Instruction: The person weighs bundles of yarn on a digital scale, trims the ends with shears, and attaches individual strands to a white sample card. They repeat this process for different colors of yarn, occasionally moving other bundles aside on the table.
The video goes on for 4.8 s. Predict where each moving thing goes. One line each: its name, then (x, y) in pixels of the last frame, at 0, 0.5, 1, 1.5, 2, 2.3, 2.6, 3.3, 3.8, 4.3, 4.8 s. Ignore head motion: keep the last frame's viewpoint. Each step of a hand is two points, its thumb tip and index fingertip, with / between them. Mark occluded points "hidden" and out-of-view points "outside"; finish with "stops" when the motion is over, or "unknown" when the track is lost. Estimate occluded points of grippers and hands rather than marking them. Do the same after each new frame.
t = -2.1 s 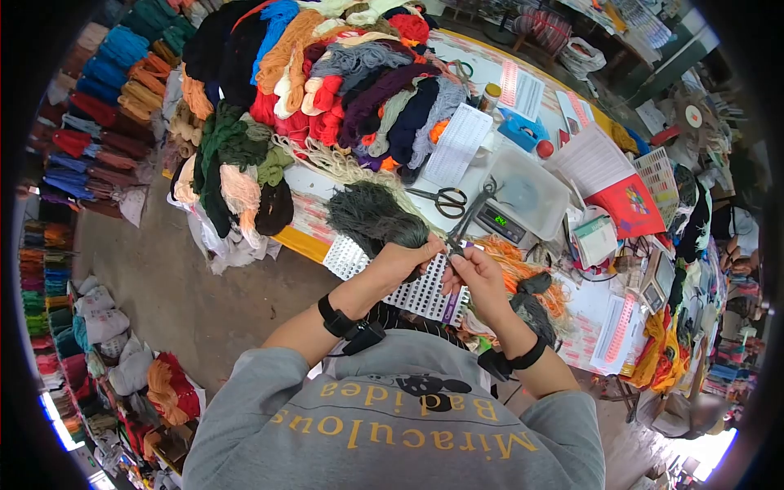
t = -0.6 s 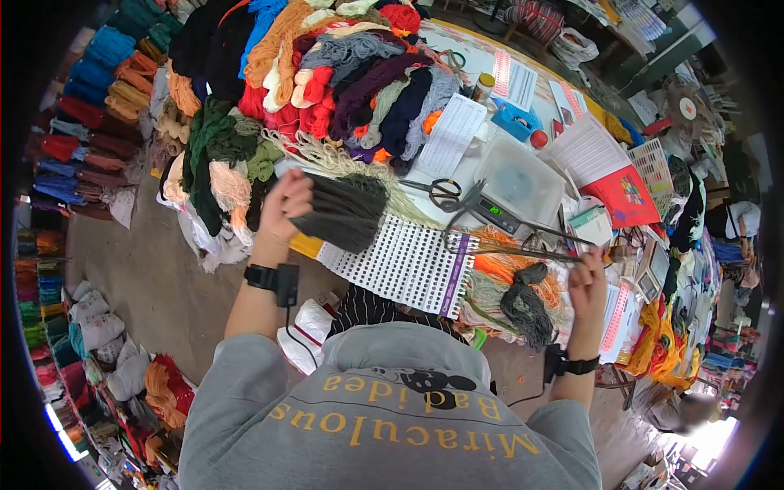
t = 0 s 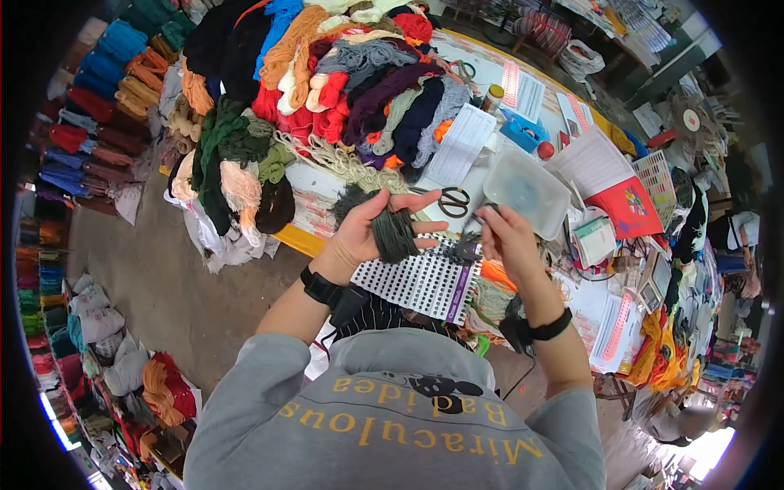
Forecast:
large dark grey-green yarn bundle: (385, 228) (372, 222) (361, 227) (377, 225) (385, 225) (387, 224) (387, 222) (386, 222) (339, 208) (275, 191) (334, 212)
small bunch of dark grey-green yarn strands: (466, 245) (419, 255) (414, 245) hidden hidden hidden hidden (435, 247) (547, 284) (578, 328) (605, 242)
left hand: (381, 185)/(422, 195) (360, 178)/(392, 194) (347, 182)/(376, 198) (409, 206)/(447, 219) (428, 213)/(459, 218) (418, 203)/(451, 214) (430, 212)/(449, 210) (422, 219)/(442, 227) (240, 156)/(248, 158) (206, 148)/(215, 135) (283, 152)/(302, 159)
right hand: (490, 212)/(481, 219) (426, 270)/(428, 255) (384, 318)/(378, 310) (422, 239)/(419, 233) (429, 242)/(429, 240) (449, 234)/(445, 238) (449, 237)/(442, 242) (457, 246)/(452, 253) (619, 307)/(615, 308) (648, 334)/(642, 334) (704, 258)/(696, 251)

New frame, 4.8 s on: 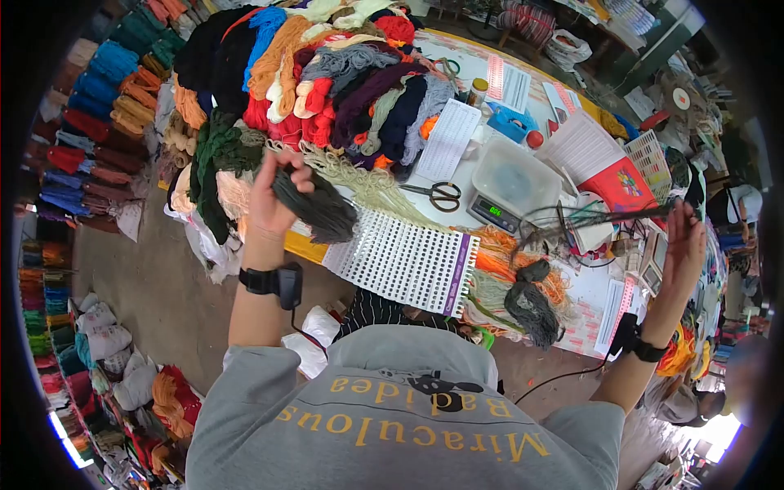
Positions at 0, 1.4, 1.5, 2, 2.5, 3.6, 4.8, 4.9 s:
large dark grey-green yarn bundle: (316, 206) (391, 224) (389, 225) (378, 216) (378, 217) (360, 225) (386, 234) (389, 237)
small bunch of dark grey-green yarn strands: (594, 220) (518, 185) (518, 185) (518, 185) (518, 185) (447, 207) (461, 206) (442, 232)
left hand: (267, 153)/(284, 158) (439, 234)/(457, 237) (436, 234)/(455, 237) (393, 206)/(413, 224) (413, 218)/(432, 232) (428, 227)/(428, 232) (408, 200)/(449, 197) (401, 194)/(448, 196)
right hand: (699, 226)/(690, 219) (433, 258)/(434, 254) (436, 258)/(436, 256) (514, 231)/(518, 226) (502, 221)/(502, 220) (447, 237)/(439, 243) (466, 225)/(462, 233) (449, 259)/(448, 265)

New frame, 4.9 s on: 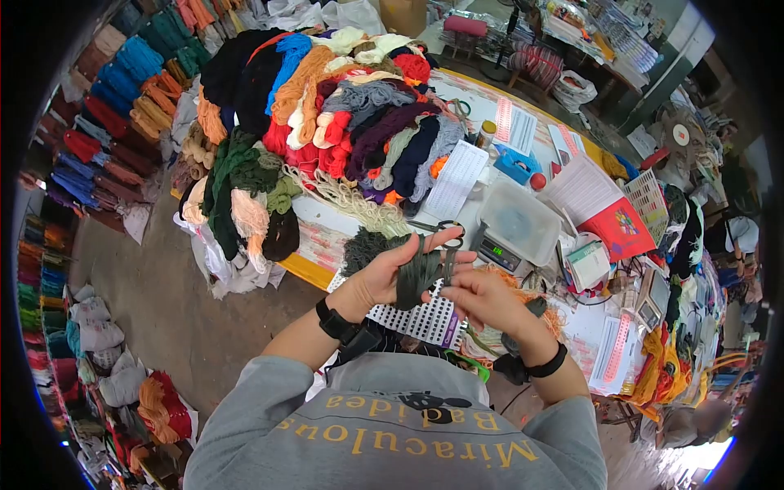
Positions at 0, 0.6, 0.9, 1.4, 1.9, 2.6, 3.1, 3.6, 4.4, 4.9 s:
large dark grey-green yarn bundle: (402, 266) (393, 258) (392, 259) (393, 258) (368, 251) (324, 223) (362, 245) (376, 238) (395, 251) (395, 252)
small bunch of dark grey-green yarn strands: (448, 265) hidden hidden hidden (522, 282) (585, 278) (545, 223) (513, 228) stops
left hand: (416, 228)/(456, 232) (426, 242)/(464, 252) (421, 240)/(453, 244) (431, 242)/(457, 246) (297, 193)/(304, 196) (300, 183)/(329, 177) (350, 218)/(364, 229) (386, 240)/(408, 258) (432, 259)/(453, 265) (426, 248)/(449, 254)
right hand: (453, 289)/(453, 294) (444, 276)/(443, 264) (446, 273)/(449, 270) (450, 274)/(447, 277) (597, 297)/(592, 295) (651, 278)/(643, 279) (608, 215)/(602, 216) (519, 267)/(523, 260) (440, 285)/(439, 286) (455, 277)/(448, 282)

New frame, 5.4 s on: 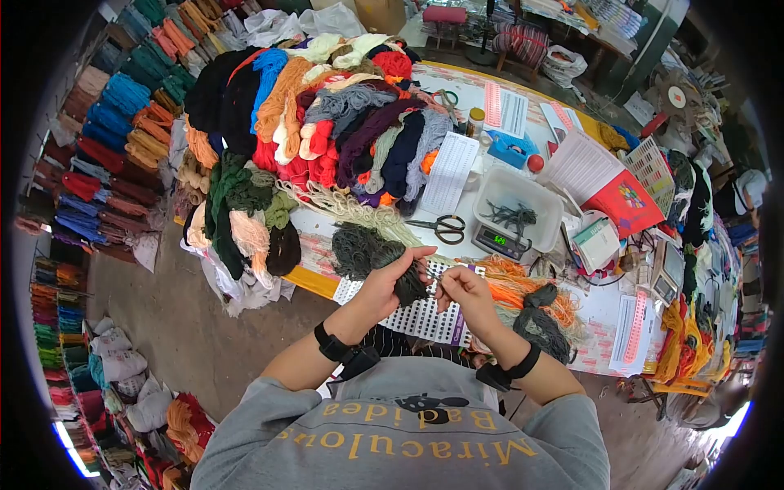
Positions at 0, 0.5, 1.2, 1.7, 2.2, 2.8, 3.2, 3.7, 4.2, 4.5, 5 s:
large dark grey-green yarn bundle: (380, 260) (380, 258) (375, 260) (374, 261) (370, 262) (359, 270) (350, 262) (352, 254) (371, 257) stops
left hand: (407, 251)/(431, 250) (406, 248)/(430, 247) (401, 247)/(425, 248) (396, 246)/(424, 248) (393, 246)/(421, 248) (314, 255)/(321, 256) (302, 243)/(316, 243) (316, 236)/(342, 234) (356, 235)/(374, 246) (343, 245)/(364, 255) (343, 247)/(366, 252)
right hand: (446, 279)/(442, 285) (450, 275)/(443, 281) (441, 281)/(437, 288) (442, 278)/(436, 286) (443, 274)/(437, 283) (618, 137)/(608, 135) (628, 152)/(623, 147) (530, 253)/(532, 250) (516, 281)/(519, 271) (513, 268)/(520, 252) (512, 265)/(523, 251)

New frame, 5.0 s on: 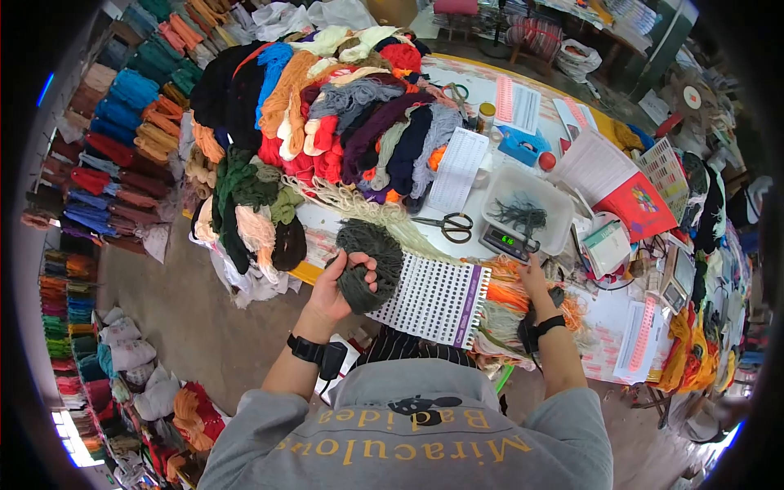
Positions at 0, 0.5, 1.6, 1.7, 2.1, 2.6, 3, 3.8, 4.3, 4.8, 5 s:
large dark grey-green yarn bundle: (366, 263) (383, 262) (378, 264) (375, 263) (372, 264) (371, 265) (374, 263) (343, 249) (317, 244) (361, 258) (367, 254)
small bunch of dark grey-green yarn strands: (522, 216) (522, 216) (451, 251) (443, 248) (434, 256) (423, 267) (427, 265) (556, 300) (591, 268) (542, 219) (518, 215)
left hand: (339, 251)/(362, 257) (384, 246)/(406, 264) (384, 241)/(423, 245) (383, 242)/(420, 247) (415, 264)/(446, 262) (390, 252)/(425, 253) (412, 261)/(429, 248) (239, 208)/(243, 203) (285, 211)/(311, 203) (349, 239)/(363, 252) (355, 241)/(377, 255)
right hand: (518, 268)/(531, 253) (519, 271)/(530, 255) (436, 303)/(440, 307) (447, 285)/(449, 279) (422, 292)/(424, 283) (437, 278)/(432, 281) (442, 276)/(436, 280) (635, 318)/(630, 316) (655, 264)/(647, 264) (616, 199)/(611, 200) (538, 235)/(543, 234)

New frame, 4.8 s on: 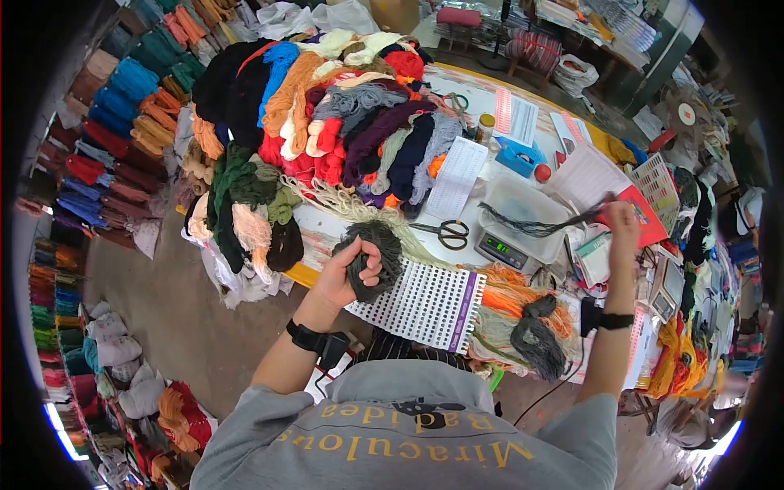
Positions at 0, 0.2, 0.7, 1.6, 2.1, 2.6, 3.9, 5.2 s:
large dark grey-green yarn bundle: (369, 258) (376, 254) (397, 258) (391, 260) (393, 263) (390, 264) (398, 260) (337, 246)
small bunch of dark grey-green yarn strands: (541, 227) (517, 223) (517, 223) (517, 223) (517, 223) (454, 254) (457, 248) (578, 266)
left hand: (356, 239)/(371, 252) (364, 240)/(385, 255) (435, 268)/(455, 278) (389, 248)/(416, 264) (402, 247)/(435, 256) (394, 244)/(431, 253) (426, 253)/(452, 254) (314, 211)/(335, 219)
right hand: (611, 209)/(606, 211) (534, 243)/(538, 242) (480, 287)/(478, 281) (511, 269)/(517, 261) (483, 249)/(480, 251) (451, 293)/(454, 288) (456, 278)/(454, 282) (675, 269)/(666, 268)

